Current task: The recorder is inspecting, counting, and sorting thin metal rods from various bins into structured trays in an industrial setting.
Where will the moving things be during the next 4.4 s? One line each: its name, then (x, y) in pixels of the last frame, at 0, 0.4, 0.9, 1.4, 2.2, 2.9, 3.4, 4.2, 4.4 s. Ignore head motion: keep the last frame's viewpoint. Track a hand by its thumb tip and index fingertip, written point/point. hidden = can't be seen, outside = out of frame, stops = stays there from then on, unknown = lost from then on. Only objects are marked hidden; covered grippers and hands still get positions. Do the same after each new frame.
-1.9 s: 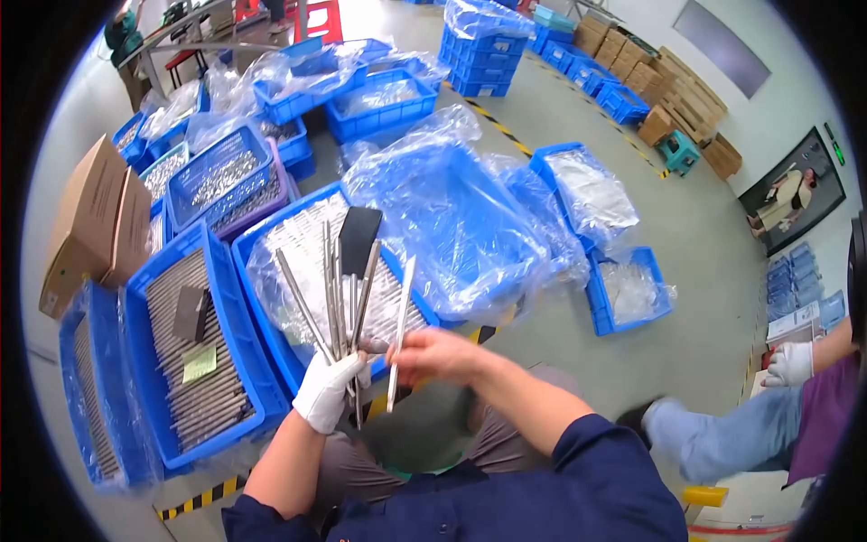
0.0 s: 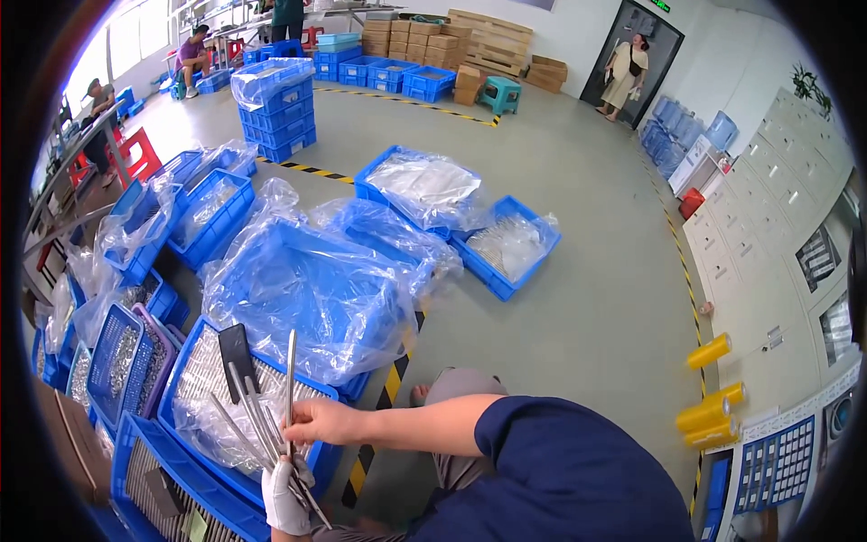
large bundle of metal rods: (275, 447) (263, 447) (246, 467) (292, 457) (295, 462) (275, 456) (272, 446) (275, 453) (299, 451)
single metal rod: (290, 393) (293, 457) hidden hidden hidden hidden hidden hidden hidden
single metal rod: hidden hidden hidden (303, 417) (308, 421) (302, 401) (320, 462) hidden hidden
single metal rod: hidden hidden hidden hidden hidden hidden hidden (280, 407) (313, 415)
left hand: (283, 456)/(290, 453) (280, 456)/(276, 444) (263, 468)/(250, 448) (310, 459)/(321, 452) (310, 458)/(322, 454) (294, 455)/(297, 445) (292, 448)/(292, 435) (303, 470)/(301, 452) (328, 471)/(328, 451)
right hand: (287, 436)/(283, 432) (291, 468)/(301, 474) (354, 541)/(360, 541) (303, 365)/(297, 370) (310, 377)/(303, 374) (299, 421)/(297, 418) (314, 462)/(316, 469) (307, 402)/(303, 403) (316, 345)/(306, 348)

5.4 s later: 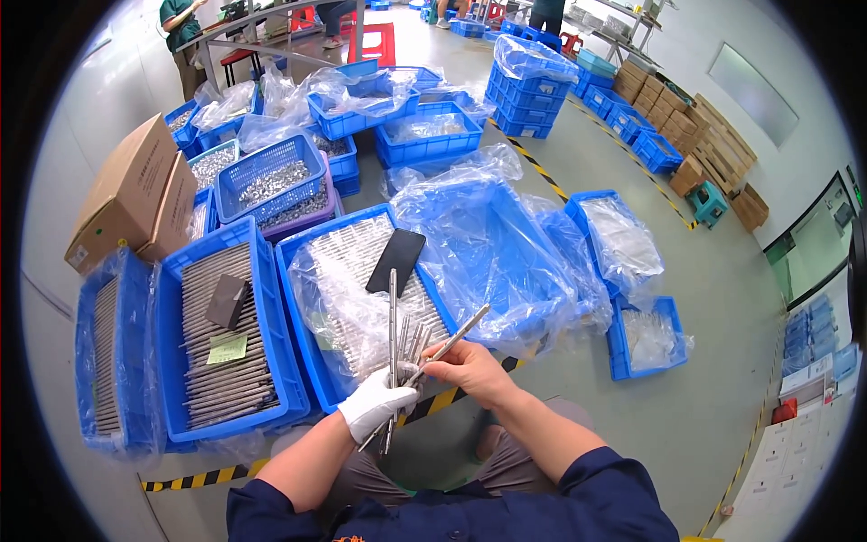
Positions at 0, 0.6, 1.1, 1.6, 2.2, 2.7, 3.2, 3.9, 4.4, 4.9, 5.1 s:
large bundle of metal rods: (400, 373) (386, 363) (366, 352) (388, 375) (440, 408) (437, 404) (446, 403) (437, 390) (394, 393) (402, 372) (398, 371)
single metal rod: (444, 350) (432, 371) (395, 392) hidden hidden hidden hidden hidden hidden hidden hidden
single metal rod: (393, 332) (359, 316) (334, 311) (382, 320) (455, 364) (452, 364) (466, 368) (455, 357) (491, 314) (459, 387) (456, 397)
left hand: (417, 394)/(422, 381) (407, 371)/(411, 349) (385, 355)/(384, 337) (409, 393)/(416, 380) (441, 426)/(451, 421) (443, 419)/(449, 415) (438, 422)/(450, 417) (434, 415)/(446, 410) (425, 389)/(421, 347) (425, 351)/(426, 366) (425, 348)/(427, 366)
right hand: (428, 367)/(422, 357) (432, 361)/(423, 369) (400, 419)/(391, 429) (460, 332)/(448, 328) (483, 308)/(466, 300) (478, 314)/(466, 302) (504, 325)/(490, 314) (459, 350)/(453, 346) (501, 297)/(485, 302) (449, 343)/(434, 357) (442, 356)/(428, 371)

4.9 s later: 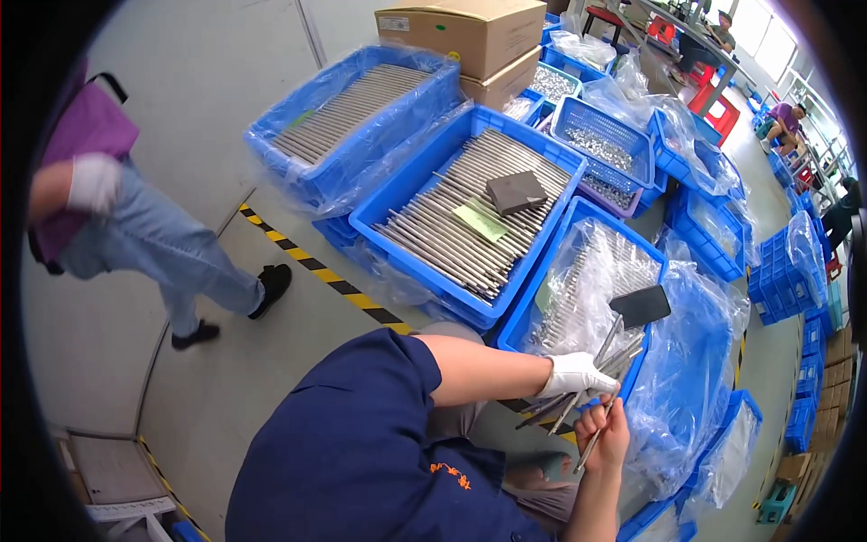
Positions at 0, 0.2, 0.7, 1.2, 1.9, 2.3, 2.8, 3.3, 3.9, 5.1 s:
large bundle of metal rods: (585, 382) (583, 378) (588, 336) (597, 360) (604, 378) (589, 359) (320, 72) (322, 115) (319, 137) hidden
left hand: (617, 388)/(601, 396) (618, 386)/(602, 397) (620, 319)/(622, 322) (618, 357)/(617, 368) (628, 390)/(630, 390) (608, 371)/(607, 373) (306, 80)/(311, 75) (321, 112)/(331, 111) (317, 133)/(349, 121) (321, 112)/(311, 114)
right hand: (624, 398)/(610, 396) (613, 401)/(597, 400) (547, 457)/(544, 452) (606, 413)/(592, 404) (611, 417)/(600, 399) (609, 410)/(598, 405) (677, 446)/(671, 445) (673, 468)/(666, 468) (672, 466)/(665, 468) (662, 465)/(658, 464)

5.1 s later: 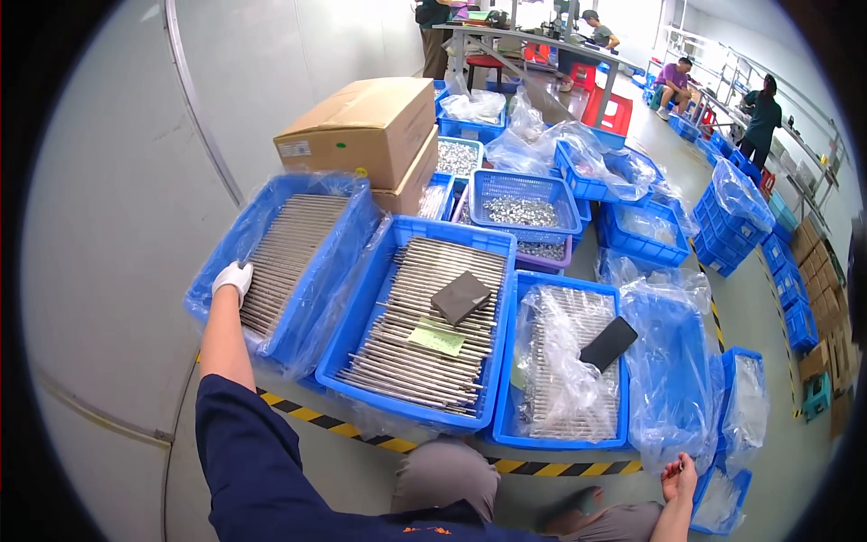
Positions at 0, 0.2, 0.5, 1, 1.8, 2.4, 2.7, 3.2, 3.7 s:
left hand: (249, 263)/(239, 265) (251, 259)/(239, 263) (252, 259)/(241, 266) (230, 221)/(226, 223) (222, 245)/(222, 239) (323, 270)/(324, 250) (346, 278)/(345, 257) (458, 332)/(461, 301) (614, 443)/(628, 430)
right hand: (686, 453)/(682, 455) (684, 452)/(680, 454) (681, 449)/(678, 451) (690, 445)/(686, 445) (681, 454)/(683, 441) (673, 456)/(675, 444) (672, 453)/(673, 443) (669, 454)/(670, 444) (648, 468)/(644, 458)

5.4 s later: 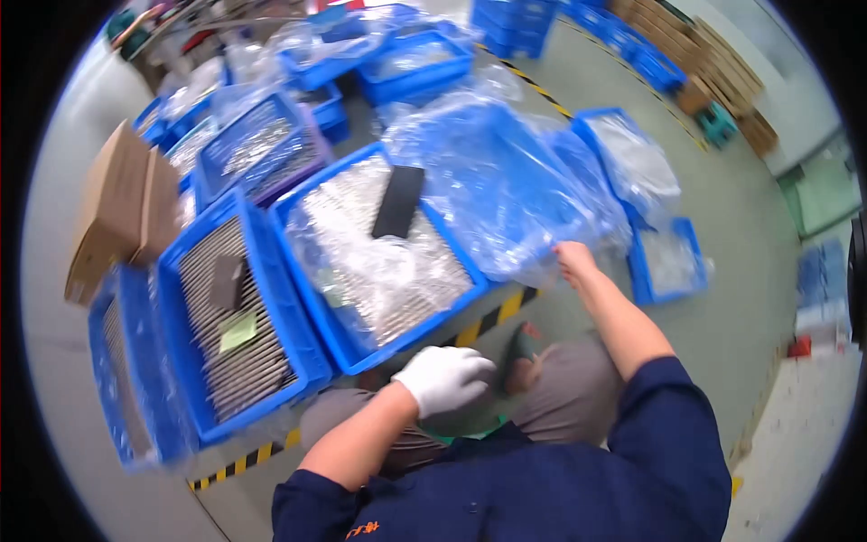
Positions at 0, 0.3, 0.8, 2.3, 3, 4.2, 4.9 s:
blue bin with clear plastic liner: (490, 183) (500, 185) (502, 178) (615, 161) (628, 156) (668, 185) (584, 152)
small bunch of metal rods: hidden hidden hidden (643, 259) (627, 257) (439, 238) (433, 255)
left hand: (481, 385)/(487, 367) (465, 376)/(471, 360) (466, 362)/(468, 347) (628, 239)/(622, 235) (608, 269)/(588, 257) (429, 274)/(420, 278) (426, 286)/(418, 287)
right hand: (551, 246)/(551, 255) (526, 237)/(532, 261) (537, 239)/(545, 254) (612, 279)/(603, 290) (611, 281)/(598, 287) (648, 249)/(645, 260) (608, 208)/(612, 220)

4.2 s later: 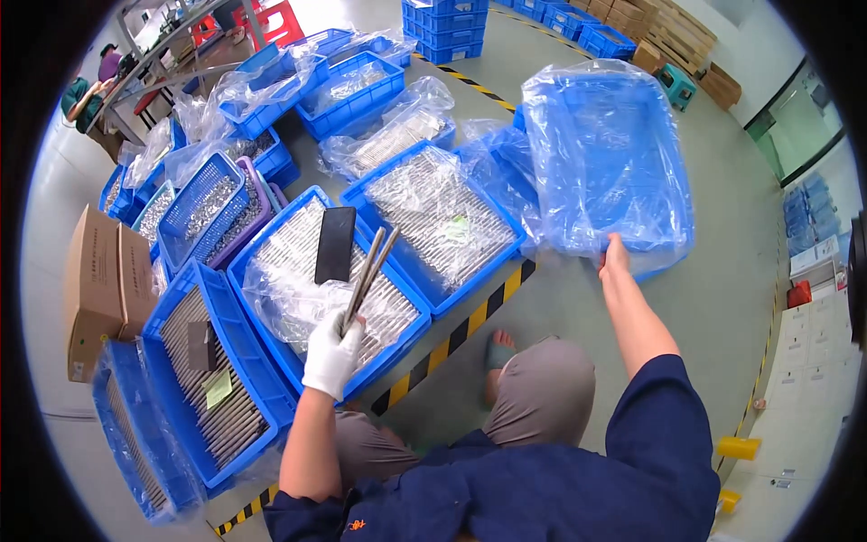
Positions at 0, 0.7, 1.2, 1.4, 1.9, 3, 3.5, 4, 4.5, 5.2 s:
blue bin with clear plastic liner: (607, 163) (514, 146) (517, 169) (506, 172) stops
small bunch of metal rods: (363, 282) (367, 295) (369, 287) (347, 272) (346, 322) (386, 312) (376, 302) (364, 302) (327, 295) (352, 323)
single metal rod: hidden hidden hidden hidden (374, 296) (412, 300) (408, 290) (404, 277) (392, 287) hidden
left hand: (359, 319)/(355, 324) (365, 327)/(360, 329) (373, 317)/(374, 318) (353, 301)/(370, 299) (351, 346)/(359, 350) (393, 347)/(399, 340) (383, 340)/(391, 339) (376, 336)/(388, 336) (346, 324)/(366, 324) (361, 344)/(366, 341)
right hand: (606, 231)/(604, 244) (558, 196)/(564, 207) (589, 223)/(584, 230) (556, 221)/(550, 209) (403, 299)/(388, 289) (434, 256)/(425, 237) (415, 281)/(402, 275) (396, 298)/(389, 294) (389, 322)/(382, 323) (390, 318)/(385, 318)

